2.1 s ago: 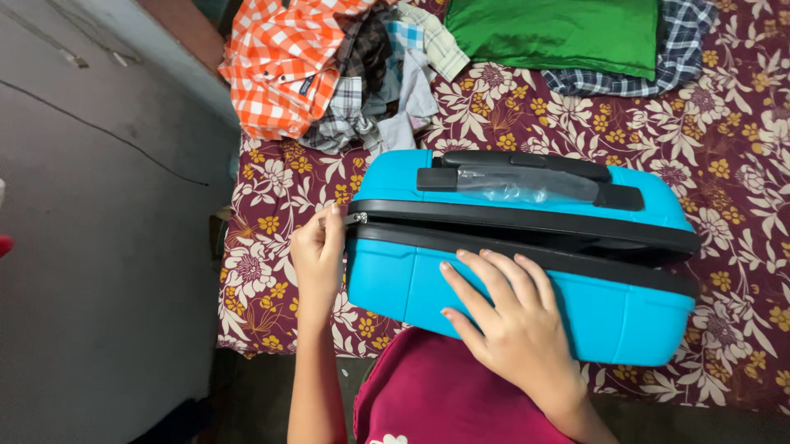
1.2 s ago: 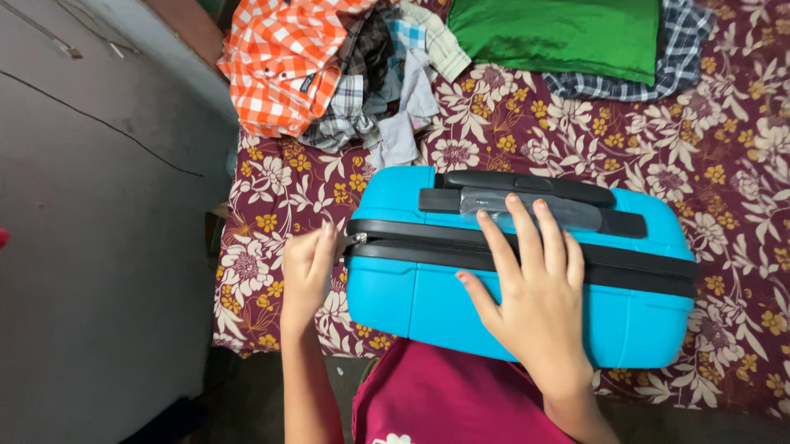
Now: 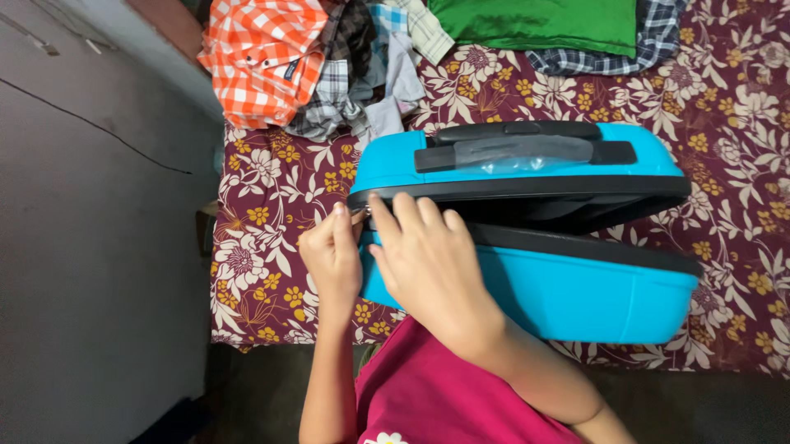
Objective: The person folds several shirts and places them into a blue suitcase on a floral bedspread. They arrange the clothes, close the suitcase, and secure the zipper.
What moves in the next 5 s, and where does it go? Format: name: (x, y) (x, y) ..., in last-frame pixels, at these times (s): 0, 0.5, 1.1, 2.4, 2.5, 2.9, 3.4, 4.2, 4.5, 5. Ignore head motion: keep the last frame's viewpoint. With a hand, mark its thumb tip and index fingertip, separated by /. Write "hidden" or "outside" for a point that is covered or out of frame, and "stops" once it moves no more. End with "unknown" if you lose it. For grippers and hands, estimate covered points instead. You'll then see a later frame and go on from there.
blue hard-shell suitcase: (525, 232) (516, 243) (512, 239) (513, 243) (515, 243) (519, 256) (515, 254) (511, 244) (507, 237) (513, 234)
left hand: (338, 206)/(349, 236) (338, 230)/(341, 250) (371, 267)/(359, 213) (320, 228)/(327, 234) (325, 231)/(330, 242) (317, 225)/(316, 256) (402, 230)/(391, 252) (398, 232)/(391, 245) (397, 231)/(384, 246) (393, 230)/(384, 237)
right hand: (374, 253)/(375, 200) (354, 238)/(362, 221) (368, 219)/(347, 195) (452, 256)/(467, 223) (453, 261)/(467, 237) (455, 278)/(462, 252) (449, 273)/(457, 250) (414, 243)/(414, 219) (405, 235)/(408, 221) (405, 236)/(405, 218)

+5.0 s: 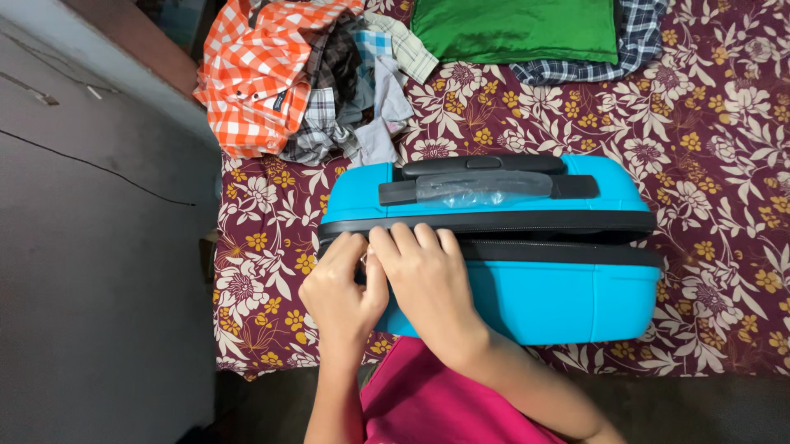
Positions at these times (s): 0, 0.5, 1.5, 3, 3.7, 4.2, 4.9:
blue hard-shell suitcase: (490, 247) (490, 231) (498, 232) (475, 240) (393, 249) (356, 250) (304, 258)
left hand: (373, 249)/(365, 256) (414, 242)/(379, 188) (489, 240)/(487, 187) (524, 219)/(477, 173) (354, 229)/(344, 186) (321, 283)/(293, 225) (133, 240)/(152, 221)
right hand: (385, 254)/(384, 237) (388, 227)/(400, 228) (504, 219)/(515, 219) (646, 256)/(627, 240) (547, 287)/(546, 232) (466, 279)/(467, 229) (289, 281)/(295, 238)

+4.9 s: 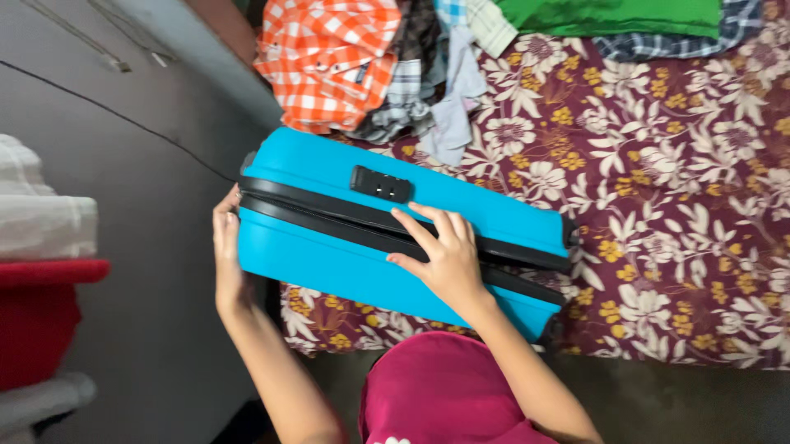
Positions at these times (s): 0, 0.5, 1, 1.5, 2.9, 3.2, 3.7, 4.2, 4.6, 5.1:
blue hard-shell suitcase: (401, 234) (362, 249) (450, 258) (467, 261) (463, 266) (459, 260) (469, 255) (467, 256) (467, 251) (467, 238)
left hand: (230, 210)/(242, 190) (216, 243)/(230, 229) (309, 251)/(314, 245) (297, 235)/(296, 254) (365, 239)/(362, 256) (417, 240)/(410, 258) (408, 250)/(404, 261) (407, 241)/(403, 257) (415, 234)/(409, 252) (482, 253)/(465, 223)
right hand: (391, 259)/(398, 213) (306, 257)/(305, 220) (408, 264)/(408, 235) (416, 276)/(428, 247) (407, 283)/(415, 241) (416, 279)/(418, 257) (417, 256)/(422, 251) (489, 257)/(499, 269) (608, 248)/(611, 253) (660, 312)/(667, 292)

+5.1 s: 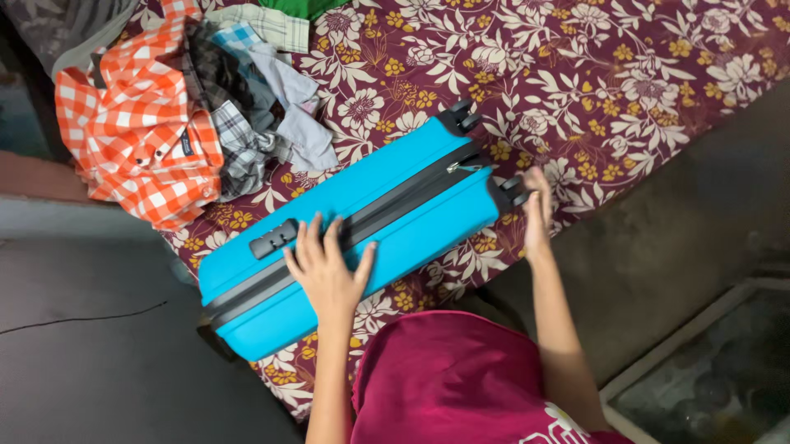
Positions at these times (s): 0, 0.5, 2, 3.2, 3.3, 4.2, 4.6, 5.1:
blue hard-shell suitcase: (352, 234) (368, 230) (431, 238) (425, 254) (430, 248) (381, 248) (392, 246) (403, 252)
left hand: (365, 241)/(335, 227) (392, 227)/(349, 210) (285, 318)/(301, 349) (359, 441)/(341, 387) (441, 418)/(402, 375) (273, 439)/(281, 389) outside/(285, 389) outside/(312, 393)
right hand: (535, 188)/(535, 167) (525, 143)/(517, 169) (366, 285)/(366, 281) (308, 330)/(322, 319) (312, 322)/(332, 314) (560, 153)/(553, 141) (524, 194)/(515, 189) (552, 151)/(549, 159)

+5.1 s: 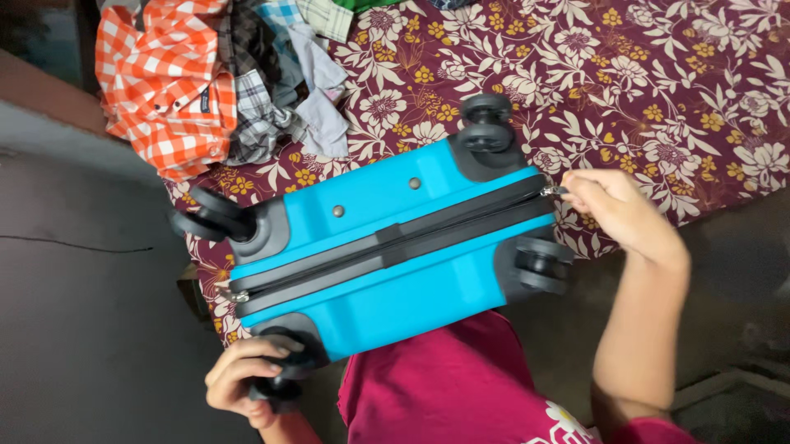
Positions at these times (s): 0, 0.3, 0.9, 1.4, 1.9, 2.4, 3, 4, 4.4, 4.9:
blue hard-shell suitcase: (395, 247) (393, 245) (415, 235) (399, 186) (386, 187) (380, 186) (356, 181) stops
left hand: (259, 409)/(276, 360) (264, 409)/(287, 363) (329, 403)/(351, 372) (252, 329)/(243, 272) (294, 228)/(288, 219) (307, 196)/(292, 197) (257, 396)/(219, 354) outside outside (405, 329)/(379, 294)
right hand: (569, 184)/(565, 192) (524, 187)/(541, 205) (294, 303)/(317, 302) (552, 167)/(542, 156) (487, 144)/(476, 149) (438, 156)/(457, 143) (255, 386)/(227, 346) outside outside (398, 304)/(384, 267)

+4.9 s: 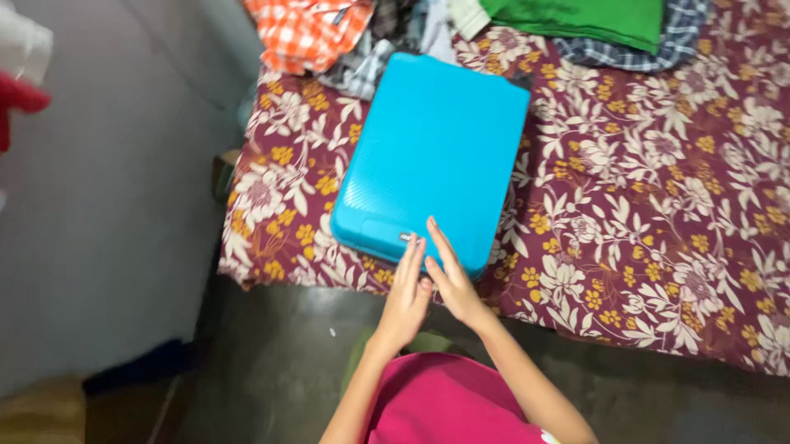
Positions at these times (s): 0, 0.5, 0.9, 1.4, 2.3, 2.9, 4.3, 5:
blue hard-shell suitcase: (432, 164) (447, 161) (427, 167) (421, 162) (422, 170) (402, 167) (419, 189) (423, 188)
left hand: (429, 282)/(418, 245) (404, 191)/(359, 173) (385, 174)/(349, 158) (432, 215)/(412, 179) (391, 255)/(414, 213) (402, 208)/(349, 208) (397, 200)/(386, 174) (402, 198)/(392, 173)
right hand: (429, 263)/(431, 228) (492, 226)/(529, 221) (462, 241)/(476, 241) (448, 213)/(441, 219) (489, 194)/(534, 176) (484, 146)/(511, 126) (426, 190)/(442, 166) (432, 190)/(440, 168)

